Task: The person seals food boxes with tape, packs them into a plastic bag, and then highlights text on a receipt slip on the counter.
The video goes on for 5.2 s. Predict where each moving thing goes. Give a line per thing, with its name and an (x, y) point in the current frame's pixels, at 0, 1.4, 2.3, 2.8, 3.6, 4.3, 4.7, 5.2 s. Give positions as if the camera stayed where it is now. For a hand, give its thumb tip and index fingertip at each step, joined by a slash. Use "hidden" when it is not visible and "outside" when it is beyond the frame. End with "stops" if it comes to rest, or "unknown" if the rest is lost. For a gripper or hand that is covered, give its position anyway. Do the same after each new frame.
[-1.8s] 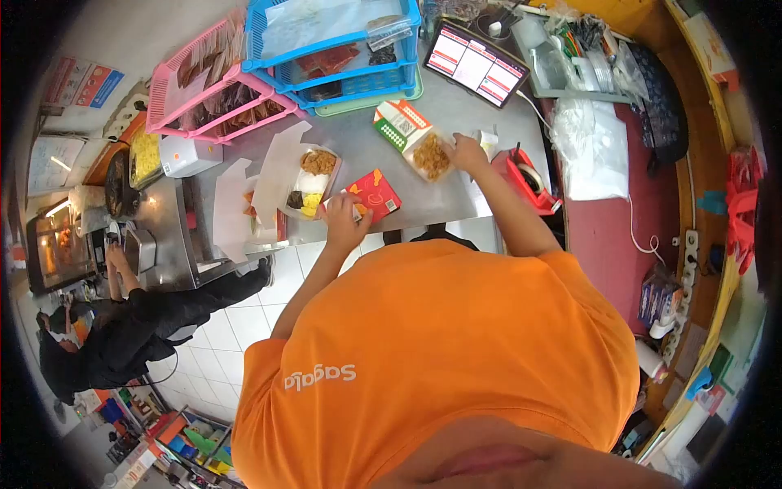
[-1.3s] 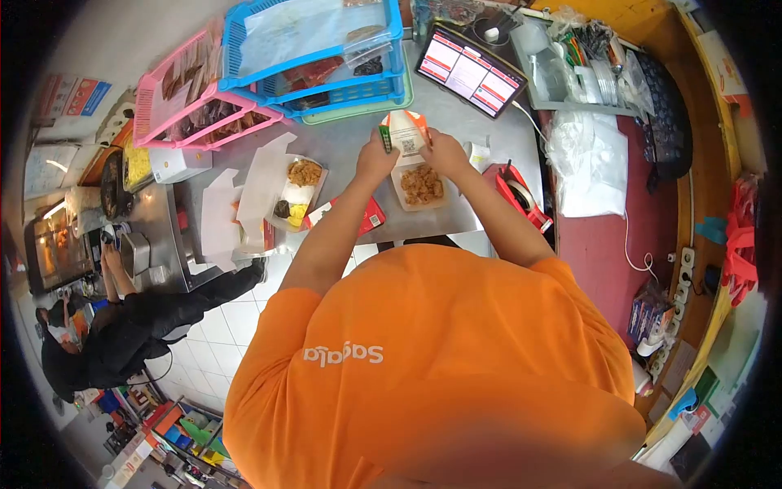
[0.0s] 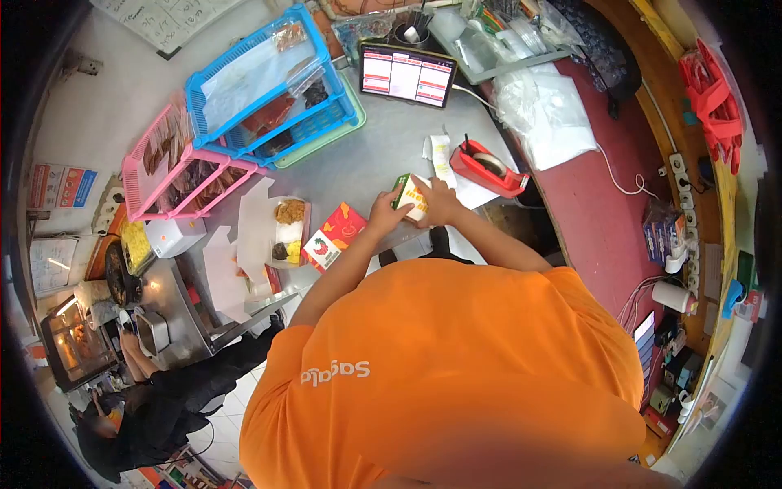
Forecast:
red food box: (335, 237) (335, 237) (335, 237) (335, 237) (335, 237) (335, 237) (344, 229) (403, 143)
small white, green and orange food box: (413, 199) (425, 167) (333, 245) (337, 239) (338, 240) (347, 234) (357, 228) (418, 122)
white receipt slip: (440, 159) (442, 148) (338, 237) (352, 234) (347, 236) (361, 226) (367, 222) (430, 117)
left hand: (412, 208)/(400, 185) (410, 175)/(426, 166) (323, 248)/(297, 235) (340, 252)/(327, 237) (341, 254)/(327, 236) (345, 261)/(326, 238) (346, 247)/(313, 248) (284, 224)/(256, 227)
right hand: (422, 226)/(414, 177) (446, 175)/(452, 157) (346, 235)/(333, 218) (450, 161)/(454, 156) (529, 168)/(528, 172) (349, 229)/(355, 201) (344, 238)/(352, 205) (305, 177)/(305, 154)

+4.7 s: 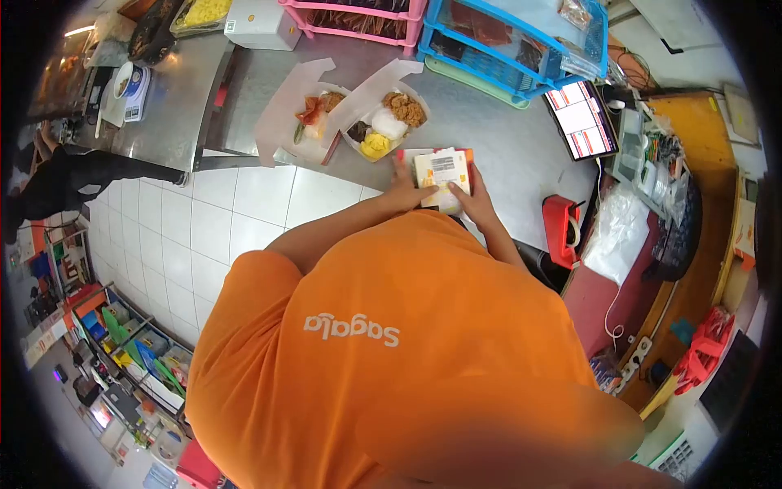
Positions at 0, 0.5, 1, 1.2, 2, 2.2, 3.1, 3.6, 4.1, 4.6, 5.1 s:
red food box: (435, 167) (538, 153) stops
small white, green and orange food box: (441, 175) (563, 156) stops
white receipt slip: (446, 176) (567, 162) stops
red food box: (385, 123) (385, 123) (402, 126) (442, 153) (454, 170) (457, 171) (461, 167) (483, 173) (485, 179) (478, 145) (489, 111)
red food box: (315, 123) (315, 123) (315, 123) (315, 123) (315, 123) (315, 123) (315, 123) (315, 123) (315, 123) (315, 123) (343, 129)
left hand: (425, 184)/(392, 156) (429, 127)/(402, 104) (360, 113)/(363, 104) (415, 112)/(423, 103) (434, 190)/(444, 159) (443, 195)/(451, 162) (455, 191)/(472, 186) (484, 200)/(495, 176) (489, 207)/(501, 185) (330, 163)/(339, 187) (310, 156)/(300, 132)
right hand: (448, 183)/(470, 162) (481, 111)/(487, 91) (425, 88)/(418, 81) (480, 113)/(476, 105) (469, 203)/(477, 177) (472, 210)/(479, 185) (574, 249)/(574, 248) (592, 249)/(589, 245) (495, 211)/(506, 209) (454, 167)/(457, 133) (364, 110)/(385, 97)

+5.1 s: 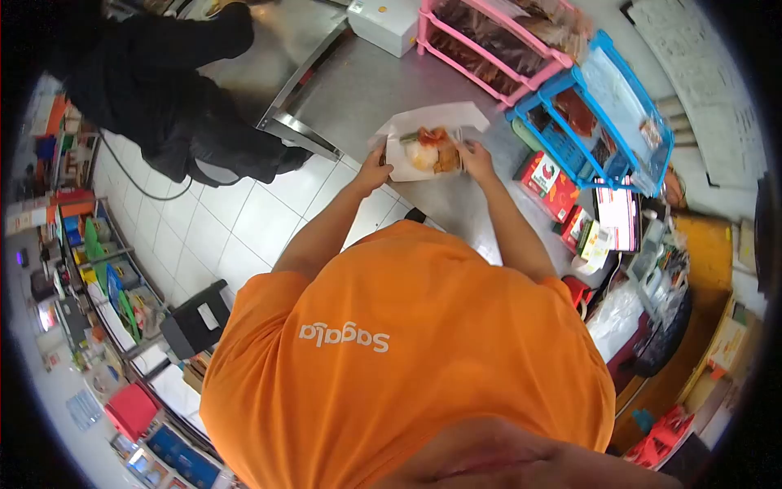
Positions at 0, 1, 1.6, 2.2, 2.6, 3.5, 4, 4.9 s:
red food box: (425, 153) (480, 212) (487, 203) (518, 254) (544, 275) (548, 277) (545, 271) (545, 271)
clear plastic bag: hidden hidden hidden hidden hidden hidden (622, 304) (628, 320)
left hand: (388, 165)/(384, 138) (466, 186)/(479, 182) (459, 215)/(484, 196) (504, 274)/(520, 272) (532, 298)/(551, 289) (545, 290)/(557, 277) (559, 258)/(559, 243) (609, 311)/(614, 300)
right hand: (453, 144)/(470, 139) (513, 228)/(515, 209) (490, 238)/(499, 216) (581, 327)/(579, 330) (562, 344)/(560, 346) (572, 326)/(566, 324) (617, 305)/(628, 310) (635, 323)/(641, 318)

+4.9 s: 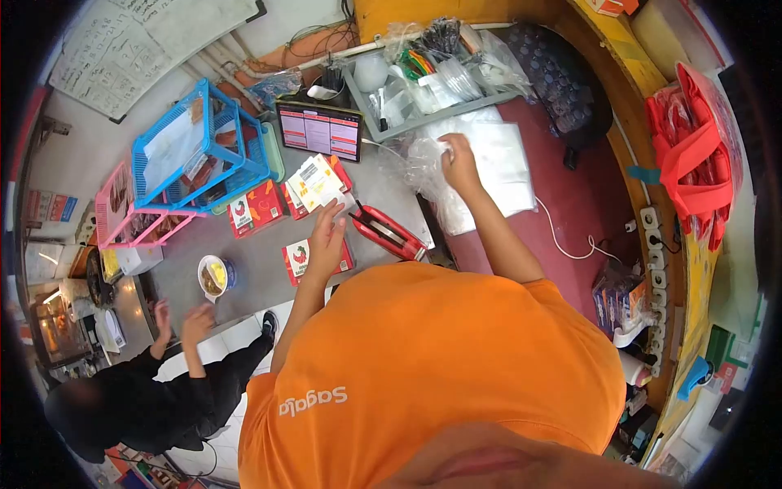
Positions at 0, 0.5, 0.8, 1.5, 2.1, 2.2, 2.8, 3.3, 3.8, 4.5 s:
clear plastic bag: (426, 165) (420, 168) (447, 171) (551, 232) (461, 216) (411, 238) (247, 338) (214, 368) (208, 366) (174, 357)
left hand: (342, 220)/(341, 204) (414, 188)/(406, 179) (436, 180)/(432, 174) (462, 170)/(460, 171) (431, 230)/(389, 132) (416, 241)/(409, 177) (248, 321)/(253, 319) (216, 360)/(220, 354) (207, 359)/(215, 357) (176, 354)/(169, 355)
right hand: (443, 152)/(438, 141) (437, 171)/(434, 164) (485, 165)/(474, 166) (605, 225)/(594, 220) (457, 193)/(444, 192) (416, 217)/(402, 218) (213, 289)/(198, 274) (210, 361)/(219, 355) (212, 359)/(216, 354) (175, 343)/(182, 338)

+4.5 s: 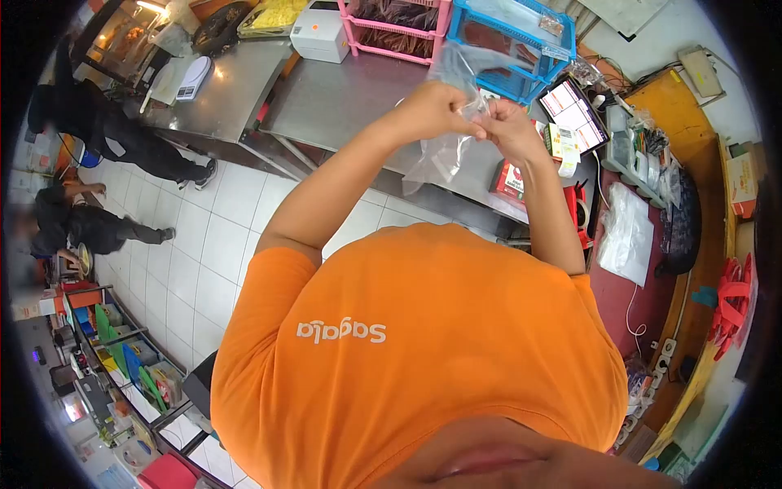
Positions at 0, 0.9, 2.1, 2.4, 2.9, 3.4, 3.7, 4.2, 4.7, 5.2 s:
clear plastic bag: (451, 122) (530, 157) (631, 213) stops
large clear plastic bag: hidden hidden (622, 241) (671, 216) (587, 163) (550, 155) (499, 102) (451, 126) (454, 124) (440, 123)
left hand: (471, 124)/(445, 115) (536, 172)/(537, 165) (585, 176)/(581, 179) (560, 170)/(558, 172) (550, 179)/(553, 149) (424, 171)/(422, 157) (361, 38)/(438, 26) (432, 91)/(416, 71) (454, 159)/(446, 105) (333, 98)/(346, 95)
right hand: (474, 116)/(483, 121) (551, 182)/(553, 166) (628, 221)/(626, 223) (694, 212)/(690, 212) (598, 115)/(609, 126) (650, 132)/(651, 124) (648, 135)/(653, 130) (546, 124)/(547, 107) (441, 141)/(446, 151) (546, 147)/(548, 142)

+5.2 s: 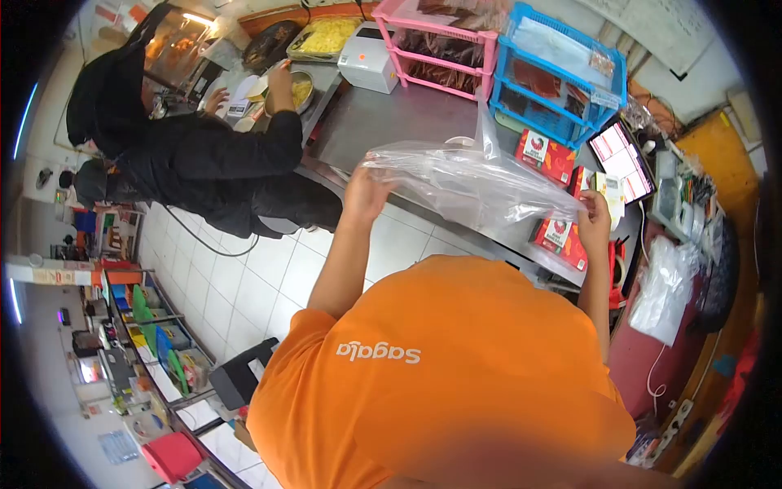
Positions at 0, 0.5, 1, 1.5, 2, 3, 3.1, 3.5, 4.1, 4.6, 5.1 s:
red food box: (563, 240) (563, 240) (563, 240) (563, 240) (563, 240) (565, 234) (565, 220) (479, 196) (523, 222) (526, 219) (534, 215)
large clear plastic bag: (477, 183) (504, 201) (495, 207) (512, 227) (507, 216) (487, 191) (487, 193) (520, 200) (529, 219) (508, 211) (525, 219)
left hand: (370, 152)/(383, 149) (475, 192)/(475, 186) (428, 201)/(433, 186) (439, 224)/(443, 224) (426, 193)/(431, 191) (446, 180)/(438, 172) (439, 180)/(438, 177) (459, 192)/(466, 196) (497, 203)/(501, 204) (482, 186)/(475, 176) (479, 190)/(478, 185)
right hand: (585, 210)/(588, 204) (518, 220)/(546, 185) (569, 218)/(570, 204) (597, 222)/(600, 206) (576, 228)/(585, 216) (556, 253)/(564, 212) (558, 244)/(573, 203) (495, 226)/(488, 171) (521, 250)/(513, 204) (519, 246)/(518, 203) (534, 184)/(541, 192)

